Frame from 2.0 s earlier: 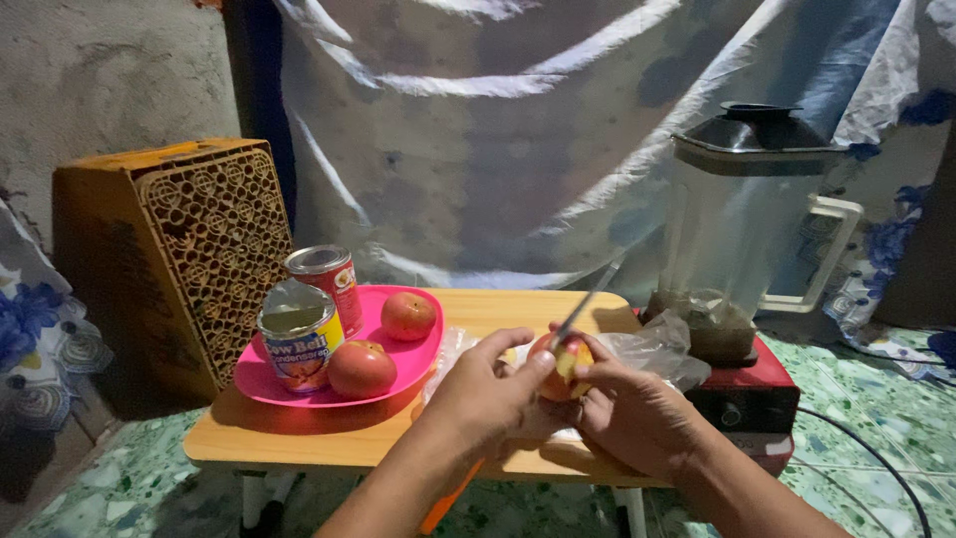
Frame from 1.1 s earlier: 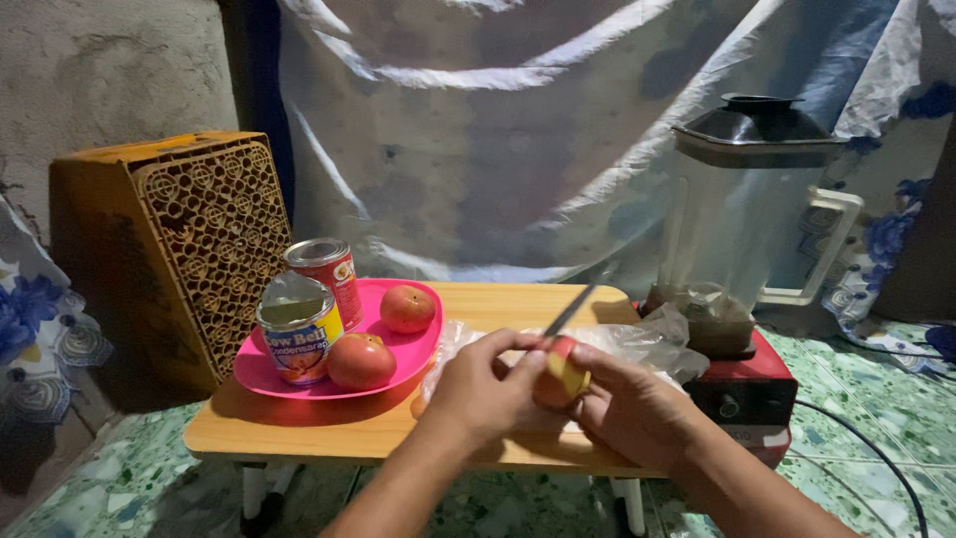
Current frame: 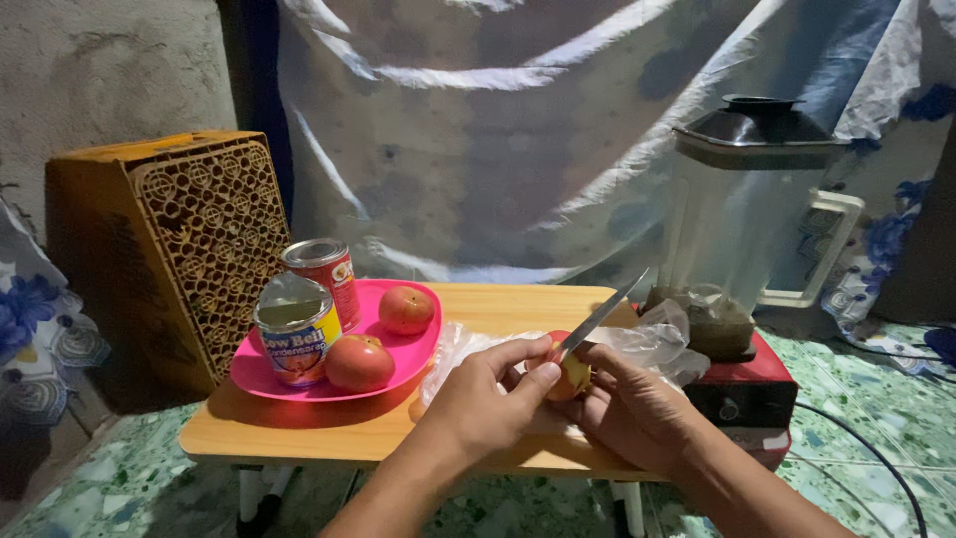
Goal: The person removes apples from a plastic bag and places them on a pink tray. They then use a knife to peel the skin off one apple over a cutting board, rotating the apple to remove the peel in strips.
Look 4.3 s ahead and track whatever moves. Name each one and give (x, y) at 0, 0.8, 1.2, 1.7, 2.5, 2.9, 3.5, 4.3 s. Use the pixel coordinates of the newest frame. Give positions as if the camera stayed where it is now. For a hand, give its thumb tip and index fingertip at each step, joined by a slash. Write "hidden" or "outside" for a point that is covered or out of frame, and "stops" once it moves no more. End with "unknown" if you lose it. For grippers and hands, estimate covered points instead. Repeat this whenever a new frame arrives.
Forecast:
left hand: (553, 373)/(549, 347) (554, 357)/(542, 338) (557, 365)/(557, 349) (558, 361)/(551, 351) (558, 364)/(544, 329) (556, 354)/(550, 339) (544, 353)/(537, 326) (557, 356)/(552, 342)

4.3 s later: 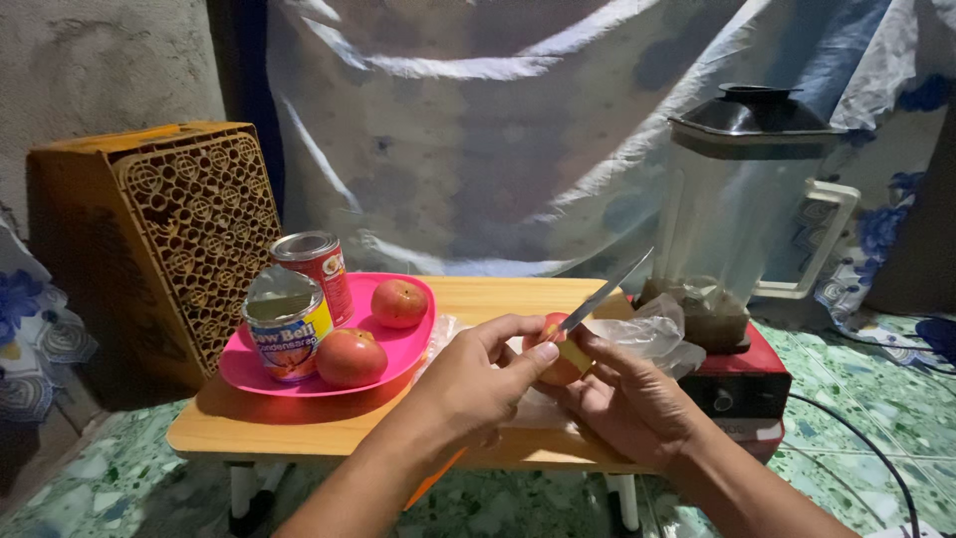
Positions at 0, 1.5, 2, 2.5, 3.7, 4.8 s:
partly peeled red apple: (559, 350) (567, 345) (567, 349) (565, 347) (570, 341) (562, 324)
left hand: (550, 349)/(545, 335) (559, 345)/(562, 323) (561, 346)/(553, 336) (561, 324)/(554, 335) (552, 337)/(531, 342) (573, 351)/(552, 313)
right hand: (586, 334)/(557, 329) (597, 327)/(571, 320) (594, 326)/(563, 328) (591, 333)/(558, 327) (602, 321)/(560, 323) (588, 321)/(574, 320)

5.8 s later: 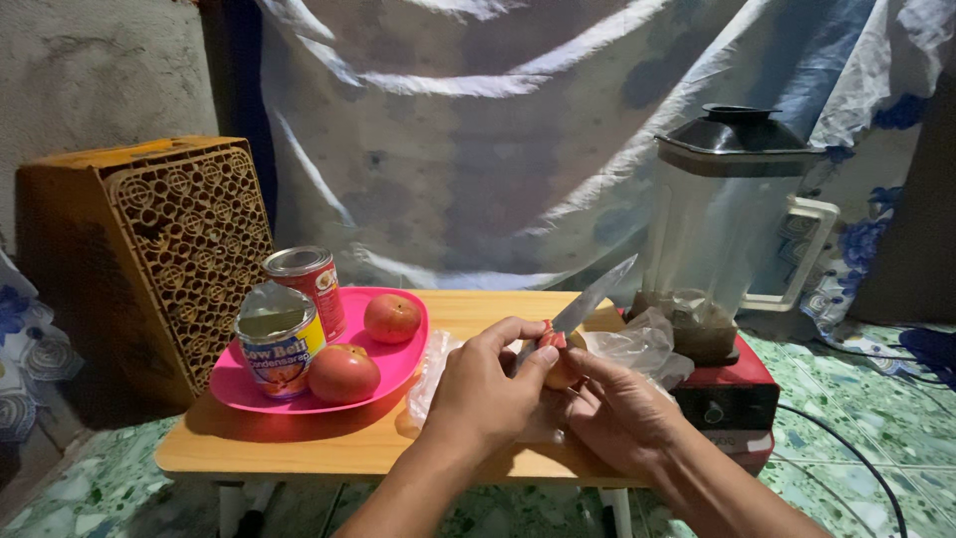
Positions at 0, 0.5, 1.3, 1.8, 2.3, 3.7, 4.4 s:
knife with orange handle: (524, 356) (529, 350) (533, 361) (543, 361) (543, 352) (543, 354) (534, 347)
right hand: (571, 347)/(548, 344) (572, 352)/(545, 344) (584, 349)/(565, 336) (575, 346)/(569, 340) (574, 348)/(546, 343) (579, 345)/(553, 341) (587, 341)/(557, 329)

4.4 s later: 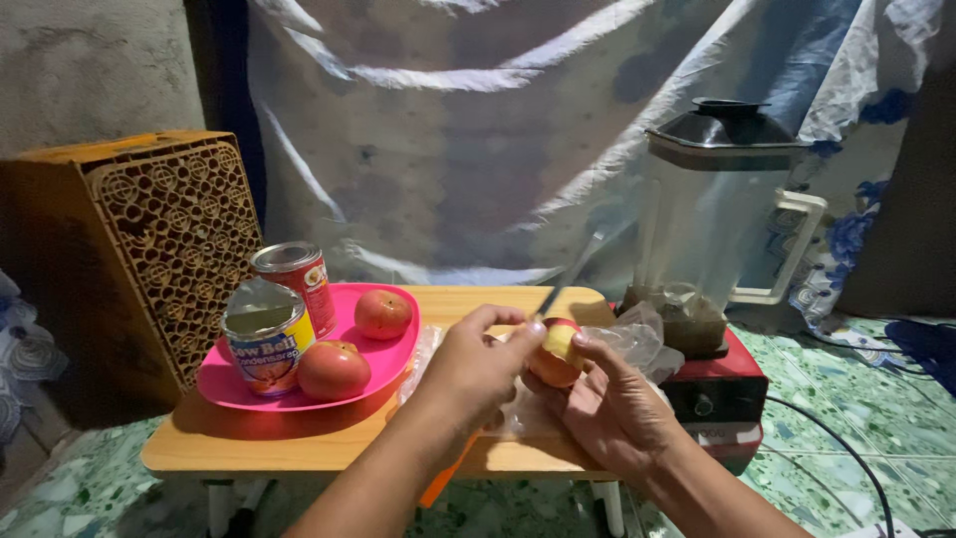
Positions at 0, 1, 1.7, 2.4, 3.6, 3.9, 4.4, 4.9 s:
knife with orange handle: (523, 341) (528, 355) (532, 356) (533, 352) (520, 340) (525, 348) (540, 350) (468, 373)
left hand: (539, 327)/(526, 324) (559, 350)/(544, 337) (551, 353)/(532, 324) (548, 339)/(543, 333) (535, 325)/(528, 336) (542, 334)/(524, 320) (550, 341)/(553, 327) (496, 365)/(469, 357)
right hand: (576, 334)/(546, 323) (570, 344)/(539, 341) (576, 337)/(541, 334) (578, 344)/(542, 336) (569, 340)/(536, 336) (585, 322)/(545, 329) (587, 329)/(544, 334) (593, 320)/(547, 339)

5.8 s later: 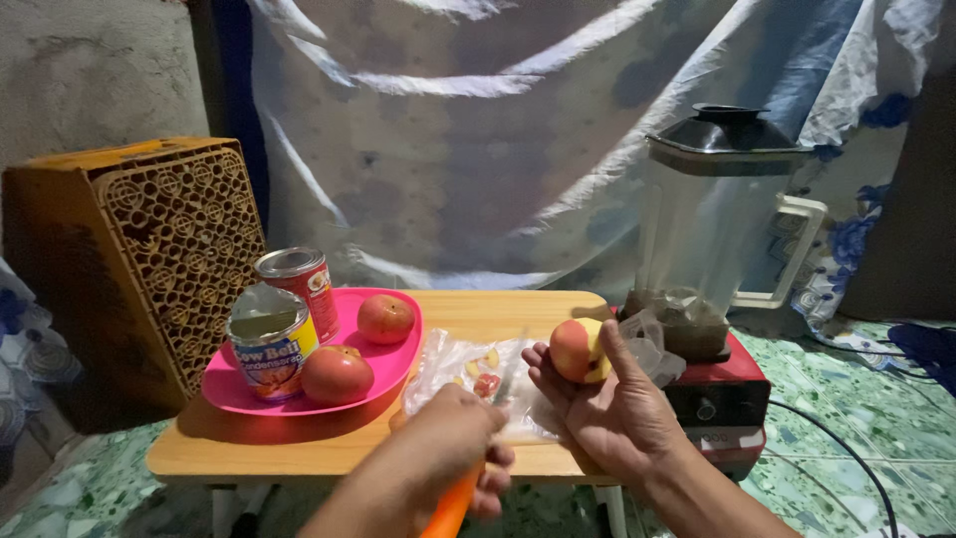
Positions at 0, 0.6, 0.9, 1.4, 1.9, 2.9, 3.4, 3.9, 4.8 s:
knife with orange handle: (488, 418) (429, 445) (433, 424) (423, 382) (503, 345) (492, 353) (498, 349) (486, 362) (443, 363)
partly peeled red apple: (581, 350) (579, 350) (574, 351) (578, 344) (538, 339) (533, 348) (532, 348) (530, 352) (519, 344)
left hand: (504, 419)/(496, 423) (436, 448)/(427, 436) (436, 415)/(441, 431) (423, 354)/(433, 385) (524, 339)/(492, 305) (525, 351)/(517, 324) (519, 347)/(513, 322) (509, 324)/(514, 332) (464, 347)/(426, 341)
right hand: (615, 322)/(561, 338) (609, 321)/(567, 339) (602, 321)/(561, 344) (598, 313)/(569, 320) (555, 320)/(526, 322) (537, 344)/(533, 339) (538, 352)/(533, 340) (542, 356)/(524, 327) (531, 336)/(512, 328)

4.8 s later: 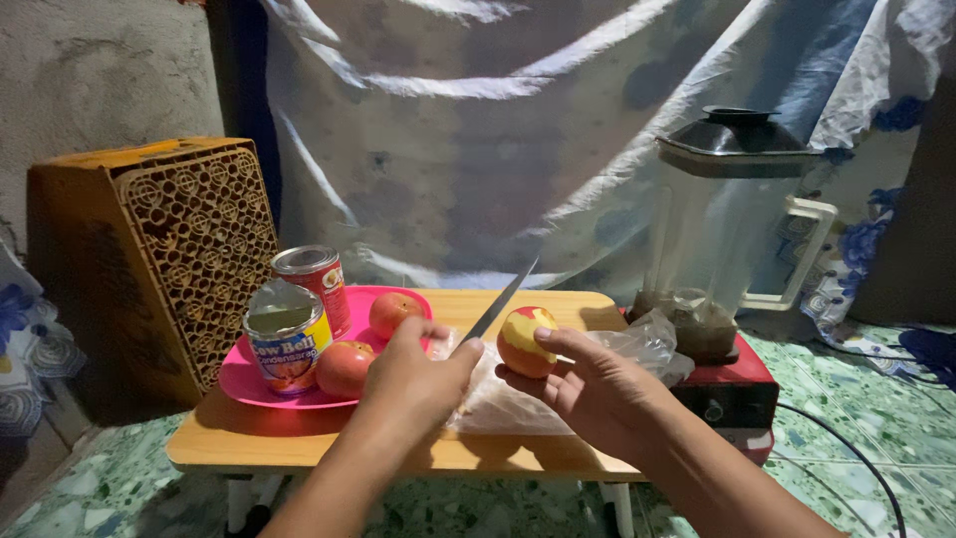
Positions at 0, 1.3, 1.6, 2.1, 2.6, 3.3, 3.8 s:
knife with orange handle: (456, 359) (503, 346) (505, 345) (496, 345) (456, 361) (503, 349) (515, 338)
left hand: (476, 343)/(438, 337) (533, 344)/(525, 322) (534, 334)/(526, 325) (503, 305)/(507, 323) (475, 349)/(435, 361) (539, 342)/(533, 317) (542, 316)/(529, 311)
right hand: (543, 333)/(523, 325) (551, 333)/(534, 338) (547, 338)/(538, 335) (552, 338)/(531, 320) (553, 336)/(535, 327) (557, 326)/(530, 326) (557, 330)/(541, 318)

